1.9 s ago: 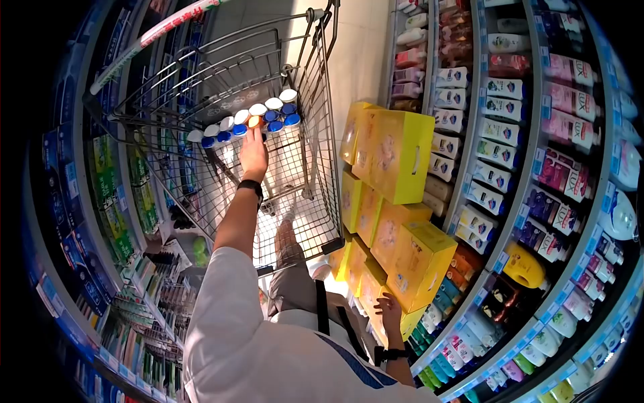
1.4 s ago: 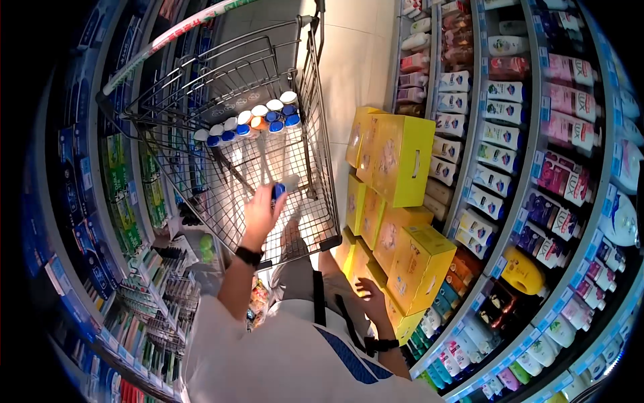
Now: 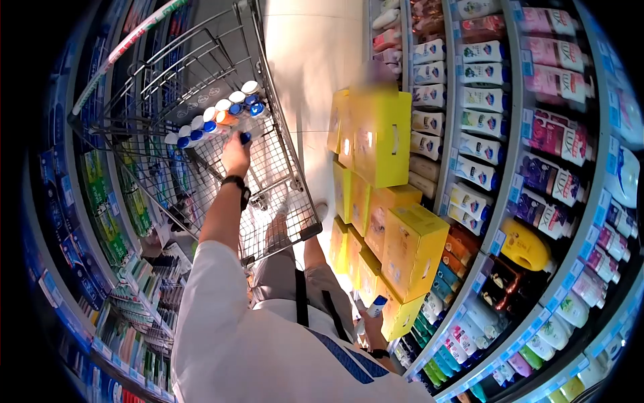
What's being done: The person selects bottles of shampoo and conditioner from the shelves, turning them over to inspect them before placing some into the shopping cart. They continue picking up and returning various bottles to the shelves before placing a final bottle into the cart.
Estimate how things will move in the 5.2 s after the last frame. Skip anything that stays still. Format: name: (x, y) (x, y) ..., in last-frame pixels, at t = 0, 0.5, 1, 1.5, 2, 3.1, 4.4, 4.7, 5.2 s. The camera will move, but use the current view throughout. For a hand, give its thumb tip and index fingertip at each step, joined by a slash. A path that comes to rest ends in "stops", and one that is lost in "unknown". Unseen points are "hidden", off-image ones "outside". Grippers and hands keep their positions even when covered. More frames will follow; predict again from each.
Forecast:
white shampoo bottle with yellow label: (372, 305) (415, 323) outside outside outside outside outside hidden hidden
white shampoo bottle with yellow label: (250, 136) (251, 241) (382, 301) (403, 334) (394, 341) (404, 361) (505, 384) (508, 384) (507, 376)
left hand: (249, 140)/(241, 133) (248, 234)/(238, 223) (384, 310)/(378, 287) (409, 338)/(409, 324) (402, 343)/(402, 333) (409, 364)/(409, 353) (438, 387)/(445, 384) (438, 385)/(444, 382) (437, 382)/(442, 378)
right hand: (360, 309)/(369, 305) (395, 303)/(393, 303) (475, 390)/(483, 382) (502, 393)/(505, 390) (512, 377)/(517, 372) (505, 377)/(511, 380) (503, 381)/(509, 377) (505, 381)/(509, 380) (501, 376)/(506, 371)

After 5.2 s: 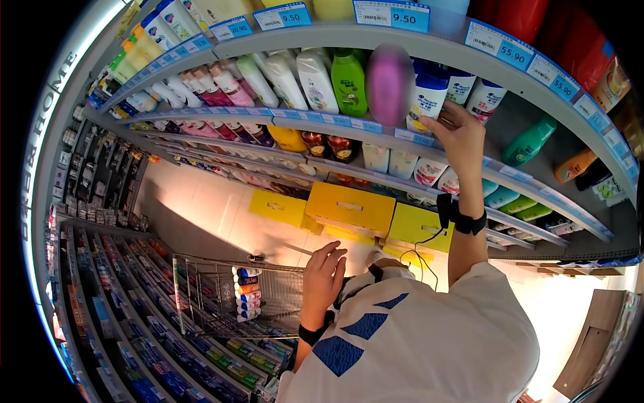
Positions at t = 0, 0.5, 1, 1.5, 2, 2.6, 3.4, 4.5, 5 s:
white shampoo bottle with green label: hidden hidden hidden (248, 273) (248, 273) (248, 273) (248, 273) (255, 278) (245, 287)
white shampoo bottle with green label: hidden hidden hidden (246, 315) (246, 315) (246, 315) (242, 313) (284, 305) (270, 331)
left hand: (343, 257)/(342, 249) (346, 261)/(345, 252) (325, 268)/(323, 259) (307, 296)/(297, 282) (268, 309)/(261, 302) (235, 325)/(235, 327) (241, 308)/(241, 312) (283, 317)/(284, 316) (266, 345)/(269, 339)
right hand: (424, 116)/(436, 99) (423, 120)/(434, 105) (443, 115)/(466, 106) (295, 209)/(292, 195) (217, 262)/(209, 258) (209, 282)/(203, 278) (242, 280)/(252, 272) (256, 280)/(252, 276) (241, 291)/(242, 282)

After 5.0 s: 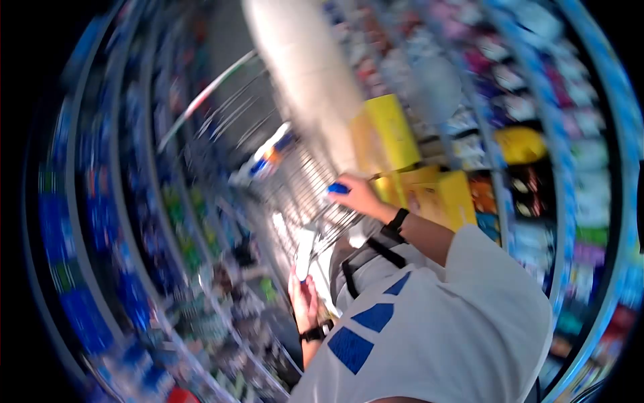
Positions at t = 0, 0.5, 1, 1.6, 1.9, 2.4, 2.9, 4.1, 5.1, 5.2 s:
white shampoo bottle with green label: (337, 191) (542, 267) (580, 325) (585, 298) (590, 310) (590, 310) (590, 310) hidden hidden hidden
white shampoo bottle with green label: (304, 256) (365, 239) (439, 277) (428, 287) (465, 292) (546, 309) (578, 301) (580, 292) stops
left hand: (291, 273)/(293, 263) (347, 255)/(360, 249) (425, 288)/(431, 282) (414, 304)/(418, 293) (456, 300)/(454, 287) (489, 308)/(485, 292) (473, 299)/(466, 288) (423, 289)/(420, 280) (309, 272)/(300, 264) (299, 268)/(289, 262)
right hand: (330, 194)/(336, 183) (543, 269)/(553, 265) (584, 328)/(585, 330) (589, 296)/(598, 296) (527, 333)/(545, 327) (540, 318)/(550, 305) (576, 301)/(580, 296) (542, 276)/(544, 275) (384, 207)/(381, 195) (372, 202)/(366, 189)

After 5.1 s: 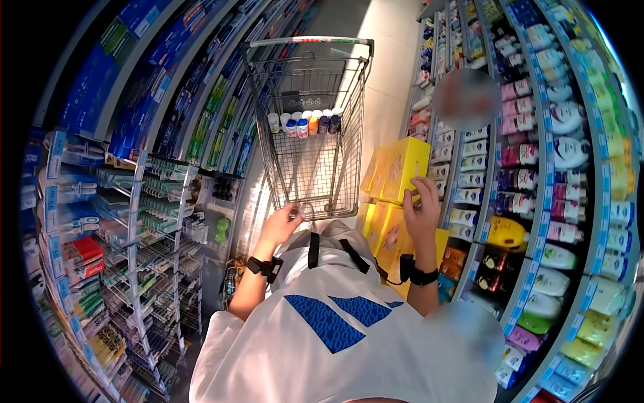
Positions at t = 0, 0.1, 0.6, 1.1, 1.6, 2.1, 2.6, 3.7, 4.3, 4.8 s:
white shampoo bottle with pink label: (303, 128) (303, 128) (303, 128) (302, 128) (331, 173) (358, 189) (407, 228) (497, 399) (498, 392) (501, 397)
white shampoo bottle with pink label: (292, 128) (292, 128) (292, 128) (293, 130) (305, 178) (312, 199) (316, 193) (482, 368) (475, 396) (473, 393)
left hand: (304, 214)/(298, 206) (297, 207)/(290, 199) (298, 161)/(291, 156) (294, 128)/(292, 116) (307, 171)/(301, 168) (315, 195)/(309, 189) (331, 175)/(330, 174) (475, 377)/(490, 376) (469, 402)/outside (469, 402)/(484, 402)
right hand: (409, 189)/(413, 179) (403, 182)/(406, 170) (332, 144)/(333, 133) (302, 127)/(301, 118) (329, 166)/(332, 164) (362, 183)/(366, 180) (415, 226)/(418, 225) (498, 400)/(504, 402) (494, 394)/(504, 396) (473, 392)/(483, 394)

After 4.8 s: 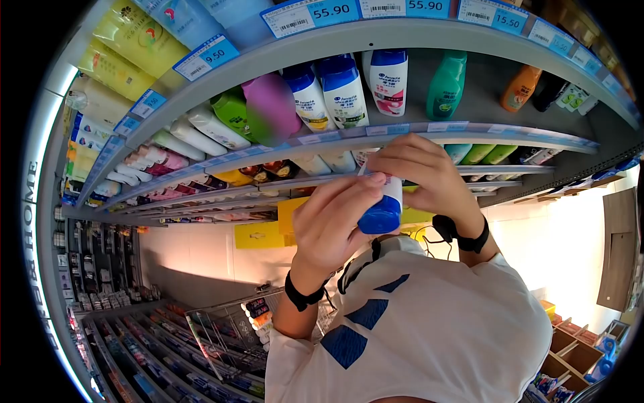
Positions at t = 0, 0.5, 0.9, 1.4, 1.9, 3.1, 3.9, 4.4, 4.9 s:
metal shopping cart: (247, 332) (247, 332) (258, 320) (260, 327) (257, 335) (270, 328) (264, 327) (277, 327) (296, 329)
white shampoo bottle with pink label: (380, 199) (400, 112) (384, 89) (386, 94) stops
left hand: (394, 216)/(377, 185) (353, 232)/(338, 203) (334, 281)/(325, 273) (326, 306)/(319, 301) (317, 327)/(314, 324) (346, 321)/(342, 318) (333, 321)/(321, 321) (348, 315)/(329, 320) (376, 309)/(353, 311)
right hand: (384, 192)/(378, 166) (384, 127)/(391, 97) (374, 112)/(394, 76) (401, 119)/(418, 95) (417, 238)/(422, 230) (459, 321)/(462, 313) (478, 338)/(481, 329) (499, 327)/(502, 320) (519, 281)/(519, 275)

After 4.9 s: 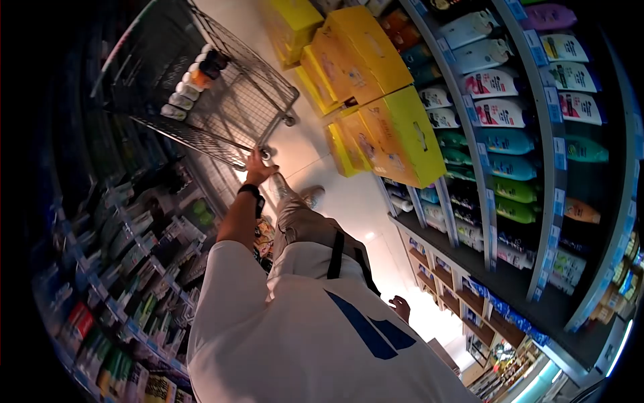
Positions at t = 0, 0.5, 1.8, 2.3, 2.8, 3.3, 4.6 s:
metal shopping cart: (201, 89) (219, 114) (239, 146) stops
dark navy shampoo bottle: (217, 59) (217, 59) (221, 98) (267, 132) (494, 316) (523, 327) (577, 275)
dark navy shampoo bottle: (210, 70) (210, 70) (203, 91) (219, 103) (312, 187) (395, 308) (377, 321)
left hand: (277, 164)/(257, 141) (278, 191)/(272, 179) (254, 138)/(246, 127) (238, 141)/(236, 137) (243, 148)/(243, 139) (343, 217)/(351, 227) (315, 237)/(327, 241)
right hand: (394, 296)/(395, 292) (389, 255)/(389, 251) (252, 131)/(254, 130) (297, 173)/(304, 164) (482, 260)/(480, 246) (526, 296)/(529, 283) (582, 267)/(585, 258)

